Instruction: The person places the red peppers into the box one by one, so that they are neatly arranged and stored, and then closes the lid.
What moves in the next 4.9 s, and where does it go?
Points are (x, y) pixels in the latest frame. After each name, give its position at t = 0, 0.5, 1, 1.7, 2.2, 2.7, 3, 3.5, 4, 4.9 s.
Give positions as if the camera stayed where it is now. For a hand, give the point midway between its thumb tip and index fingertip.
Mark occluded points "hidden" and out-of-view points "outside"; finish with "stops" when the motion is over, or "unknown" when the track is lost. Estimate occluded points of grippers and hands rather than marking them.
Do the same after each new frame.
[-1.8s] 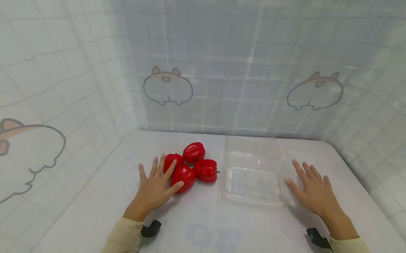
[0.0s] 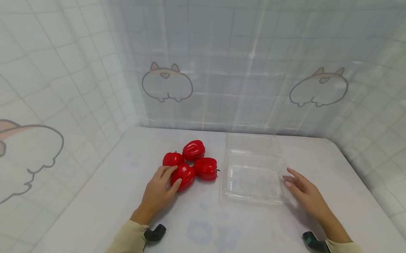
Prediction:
red bell pepper: (183, 177) (183, 176) (182, 176) (181, 175) (187, 172) (195, 162) (201, 162) (211, 157) (214, 153) (234, 155)
left hand: (173, 177) (176, 179) (177, 179) (173, 176) (179, 173) (188, 164) (193, 162) (206, 156) (210, 150) (233, 151)

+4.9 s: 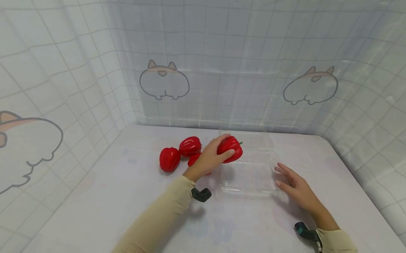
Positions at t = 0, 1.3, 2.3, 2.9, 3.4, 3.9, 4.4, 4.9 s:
red bell pepper: (229, 150) (246, 157) (255, 159) (259, 160) stops
left hand: (227, 145) (243, 155) (252, 157) (256, 160) (258, 161) stops

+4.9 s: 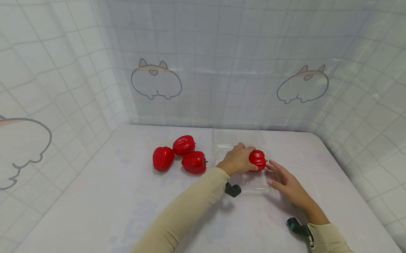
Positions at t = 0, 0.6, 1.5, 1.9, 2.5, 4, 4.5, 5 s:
left hand: (252, 160) (250, 160) (221, 158) (205, 154) (189, 153) (192, 161) stops

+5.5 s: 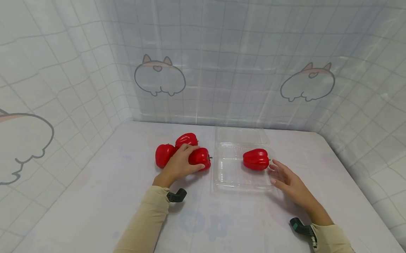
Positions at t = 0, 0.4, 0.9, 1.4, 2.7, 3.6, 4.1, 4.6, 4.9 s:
red bell pepper: (200, 159) (200, 157) (201, 154) (202, 154) (216, 150) (227, 150) (231, 151) stops
left hand: (195, 159) (197, 155) (196, 154) (196, 153) (211, 149) (224, 148) (228, 149) stops

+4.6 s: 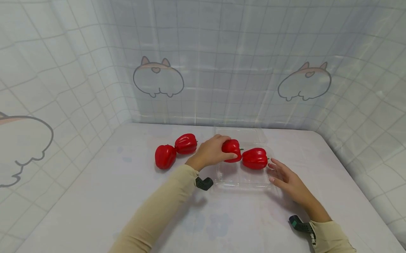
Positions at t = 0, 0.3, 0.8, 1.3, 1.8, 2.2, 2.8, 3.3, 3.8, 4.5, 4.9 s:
left hand: (228, 150) (229, 150) (230, 152) (234, 151) (234, 154) (232, 156) (233, 158) (233, 158) (231, 157) (230, 157) (223, 155)

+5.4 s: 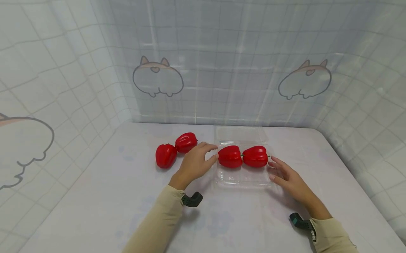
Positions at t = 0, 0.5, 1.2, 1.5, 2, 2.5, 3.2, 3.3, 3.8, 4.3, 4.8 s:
red bell pepper: (166, 156) (166, 156) (166, 156) (166, 156) (166, 156) (166, 155) (165, 154) (164, 154) (161, 151) (159, 149) (166, 146)
left hand: (212, 154) (198, 150) (168, 138) (161, 139) (156, 143) (158, 147) (158, 148) (157, 148) (152, 145) (148, 142) (158, 138)

